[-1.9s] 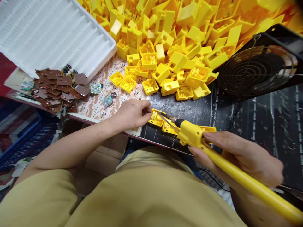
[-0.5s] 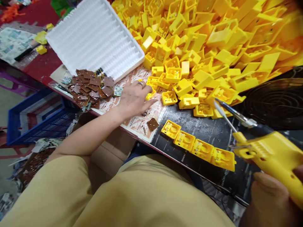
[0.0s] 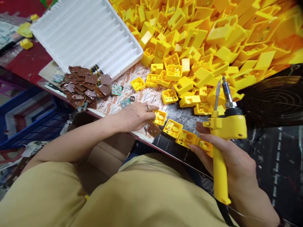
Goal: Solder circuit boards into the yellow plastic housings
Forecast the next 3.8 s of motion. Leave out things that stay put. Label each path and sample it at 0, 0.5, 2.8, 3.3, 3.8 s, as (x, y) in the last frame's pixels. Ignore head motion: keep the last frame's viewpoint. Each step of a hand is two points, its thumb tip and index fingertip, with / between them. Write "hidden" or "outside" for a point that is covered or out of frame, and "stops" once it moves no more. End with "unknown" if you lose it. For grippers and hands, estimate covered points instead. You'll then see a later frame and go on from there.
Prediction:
yellow soldering gun: (226, 128) hidden hidden (216, 141) (191, 143)
left hand: (150, 119)/(151, 121) (134, 97)/(130, 94) (150, 119)/(152, 121) (150, 118)/(148, 120) (151, 118)/(150, 120)

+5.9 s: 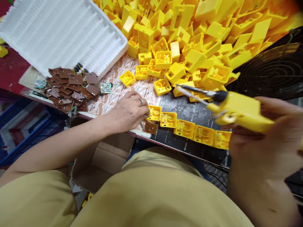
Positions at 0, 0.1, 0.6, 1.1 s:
yellow soldering gun: (241, 112) (216, 119) (199, 125) (186, 128)
left hand: (147, 113)/(143, 116) (147, 113)/(143, 116) (144, 107)/(145, 108) (145, 108)/(144, 110)
right hand: outside/(275, 96) (231, 121)/(246, 106) (205, 132)/(211, 119) (190, 138)/(195, 134)

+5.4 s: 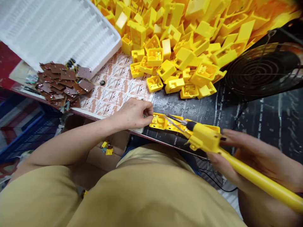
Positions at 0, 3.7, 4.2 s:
left hand: (148, 117)/(149, 118) (89, 80)/(86, 70) (158, 84)/(158, 87)

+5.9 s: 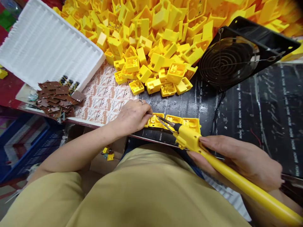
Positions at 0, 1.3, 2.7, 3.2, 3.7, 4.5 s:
yellow soldering gun: (189, 139) (199, 137) (186, 139) hidden hidden (206, 110)
yellow plastic housing: (147, 121) (147, 121) hidden hidden (145, 122) (152, 105)
yellow plastic housing: (157, 120) (157, 120) (157, 120) (157, 120) (157, 120) (172, 124)
yellow plastic housing: (173, 122) (173, 122) (173, 122) (173, 122) (173, 122) (188, 126)
left hand: (148, 114)/(148, 115) (148, 120)/(147, 123) (149, 120)/(146, 123) (150, 120)/(147, 122) (146, 130)/(149, 115) (147, 110)/(155, 106)
right hand: (193, 149)/(196, 142) (201, 150)/(202, 130) (195, 151)/(197, 150) unknown

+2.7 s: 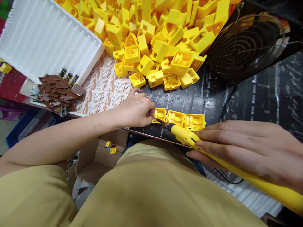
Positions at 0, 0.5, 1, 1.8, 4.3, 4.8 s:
yellow soldering gun: (187, 137) hidden hidden (212, 105) (208, 97) (205, 96)
yellow plastic housing: hidden hidden (144, 118) (151, 100) (140, 116) (140, 116)
yellow plastic housing: (160, 116) (160, 116) (160, 116) (174, 120) (158, 115) (158, 115)
yellow plastic housing: (176, 119) (176, 119) (176, 119) (190, 123) (175, 117) (175, 117)
small green circuit board: hidden hidden hidden hidden (109, 80) (118, 96)
left hand: (149, 116)/(147, 119) (150, 115)/(148, 118) (146, 126)/(150, 110) (147, 105)/(156, 101) (107, 66)/(118, 74) (93, 89)/(90, 84)

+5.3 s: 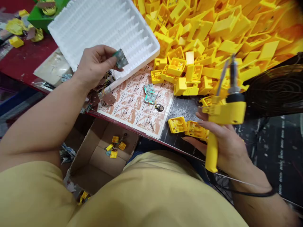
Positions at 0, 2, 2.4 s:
yellow soldering gun: (225, 114) hidden (242, 166)
left hand: (121, 58)/(119, 57) (168, 131)/(167, 133) (168, 132)/(166, 135)

